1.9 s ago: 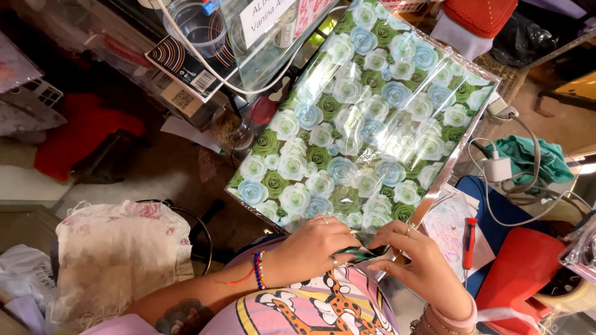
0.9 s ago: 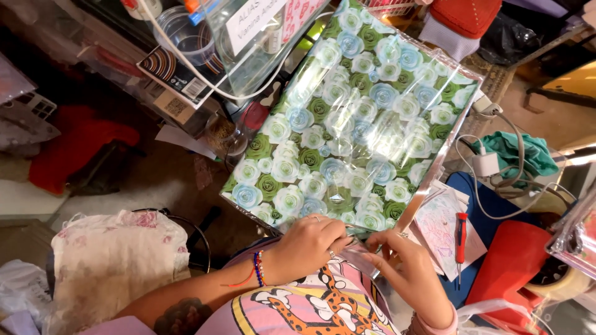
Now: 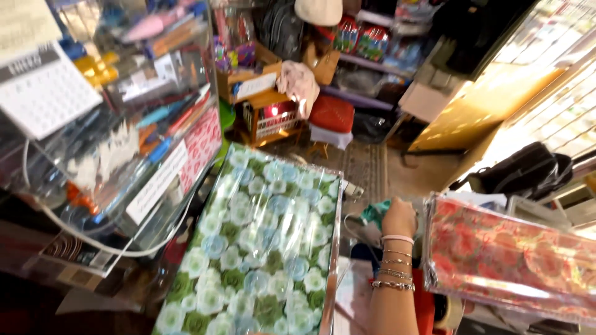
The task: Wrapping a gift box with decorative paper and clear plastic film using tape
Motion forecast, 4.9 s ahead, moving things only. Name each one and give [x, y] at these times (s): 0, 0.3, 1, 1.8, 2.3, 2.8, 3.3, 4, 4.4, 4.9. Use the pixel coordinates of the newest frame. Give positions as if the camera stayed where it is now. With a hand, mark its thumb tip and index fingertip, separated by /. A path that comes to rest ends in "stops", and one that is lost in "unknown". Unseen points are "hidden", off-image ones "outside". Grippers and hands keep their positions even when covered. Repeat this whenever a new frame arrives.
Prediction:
green and blue rose-patterned wrapping paper in clear film: hidden hidden [255, 256] [253, 262] [251, 262] [253, 260] [255, 258] [260, 241] stops
right hand: [397, 210]/[392, 209] [402, 211]/[398, 213] [402, 204]/[411, 198] [404, 198]/[410, 197] [228, 231]/[220, 218] [208, 211]/[213, 201] [241, 231]/[233, 207] outside outside outside

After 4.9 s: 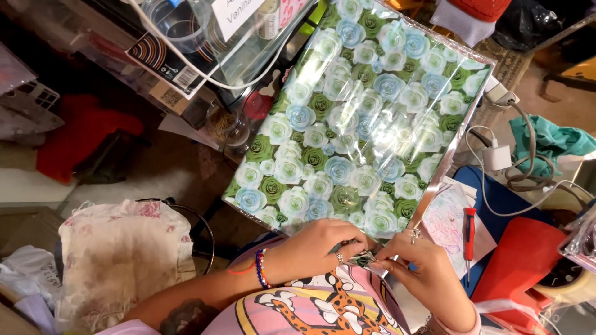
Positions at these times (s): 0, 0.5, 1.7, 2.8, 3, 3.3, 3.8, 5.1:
left hand: [363, 247]/[363, 248] [361, 260]/[362, 254] [334, 256]/[363, 265] [364, 249]/[363, 249] [365, 249]/[359, 249] [362, 245]/[363, 237] [359, 247]/[367, 247] [358, 239]/[367, 242]
right hand: [377, 261]/[376, 263] [377, 261]/[377, 266] [380, 259]/[380, 258] [364, 258]/[369, 251] [379, 260]/[395, 248] [384, 262]/[385, 255] [380, 257]/[377, 260] [381, 257]/[379, 260]

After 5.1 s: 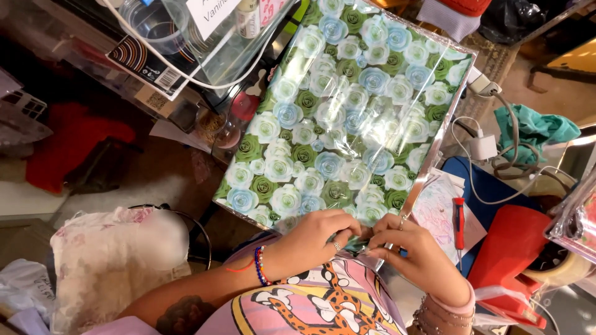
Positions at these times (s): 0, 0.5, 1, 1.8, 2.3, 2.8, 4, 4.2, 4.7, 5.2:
left hand: [348, 232]/[357, 234] [357, 245]/[364, 242] [353, 248]/[361, 239] [354, 231]/[350, 221] [352, 232]/[360, 235] [358, 240]/[360, 242] [356, 240]/[354, 239] [360, 244]/[348, 242] [348, 232]/[344, 225] [349, 237]/[355, 240]
right hand: [371, 249]/[370, 252] [368, 247]/[371, 248] [367, 243]/[374, 242] [374, 255]/[377, 240] [376, 250]/[375, 249] [372, 247]/[372, 249] [365, 245]/[367, 241] [373, 242]/[368, 237] [373, 247]/[373, 241] [370, 246]/[368, 253]

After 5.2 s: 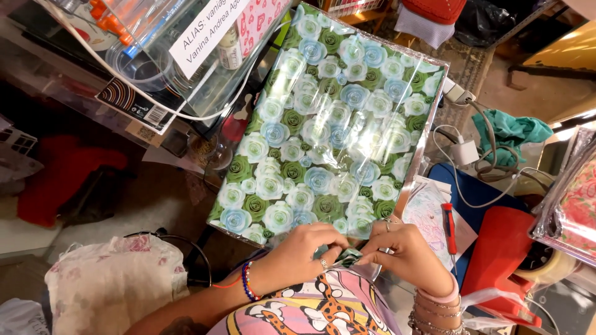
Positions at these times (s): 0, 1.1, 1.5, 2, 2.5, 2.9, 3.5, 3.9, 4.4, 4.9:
left hand: [339, 249]/[346, 251] [337, 246]/[335, 240] [338, 245]/[342, 235] [342, 247]/[345, 247] [337, 246]/[347, 246] [343, 254]/[347, 245] [338, 245]/[348, 245] [335, 245]/[347, 244] [344, 266]/[349, 259] [347, 265]/[345, 260]
right hand: [361, 257]/[360, 263] [364, 253]/[365, 249] [365, 257]/[364, 253] [359, 257]/[358, 253] [359, 252]/[355, 247] [355, 250]/[359, 245] [364, 258]/[358, 262] [361, 260]/[360, 268] [355, 262]/[360, 265] [353, 261]/[356, 265]

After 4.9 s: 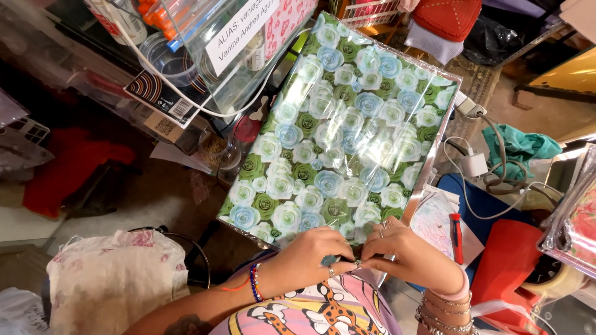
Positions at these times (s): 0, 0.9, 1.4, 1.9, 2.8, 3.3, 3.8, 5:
left hand: [355, 266]/[352, 262] [356, 256]/[355, 257] [354, 251]/[345, 252] [355, 245]/[345, 249] [356, 257]/[356, 254] [356, 258]/[356, 253] [360, 268]/[353, 261] [354, 256]/[347, 255]
right hand: [362, 262]/[363, 267] [358, 264]/[363, 265] [369, 262]/[371, 250] [376, 265]/[373, 256] [364, 258]/[372, 256] [367, 257]/[366, 254] [367, 261]/[368, 268] [369, 267]/[373, 261]

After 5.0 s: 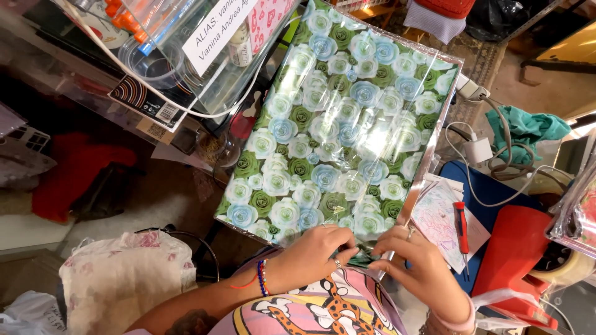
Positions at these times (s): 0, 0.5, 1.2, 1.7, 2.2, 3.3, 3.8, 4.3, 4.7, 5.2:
left hand: [355, 251]/[347, 252] [345, 243]/[354, 242] [356, 254]/[357, 253] [360, 258]/[356, 259] [352, 257]/[356, 251] [346, 252]/[345, 241] unknown
right hand: [371, 262]/[375, 256] [367, 258]/[369, 262] [359, 261]/[369, 261] [357, 263]/[371, 258] [357, 260]/[373, 255] [478, 165]/[473, 151] [530, 125]/[519, 126] [537, 121]/[537, 118] [382, 226]/[384, 227] [373, 256]/[364, 254]

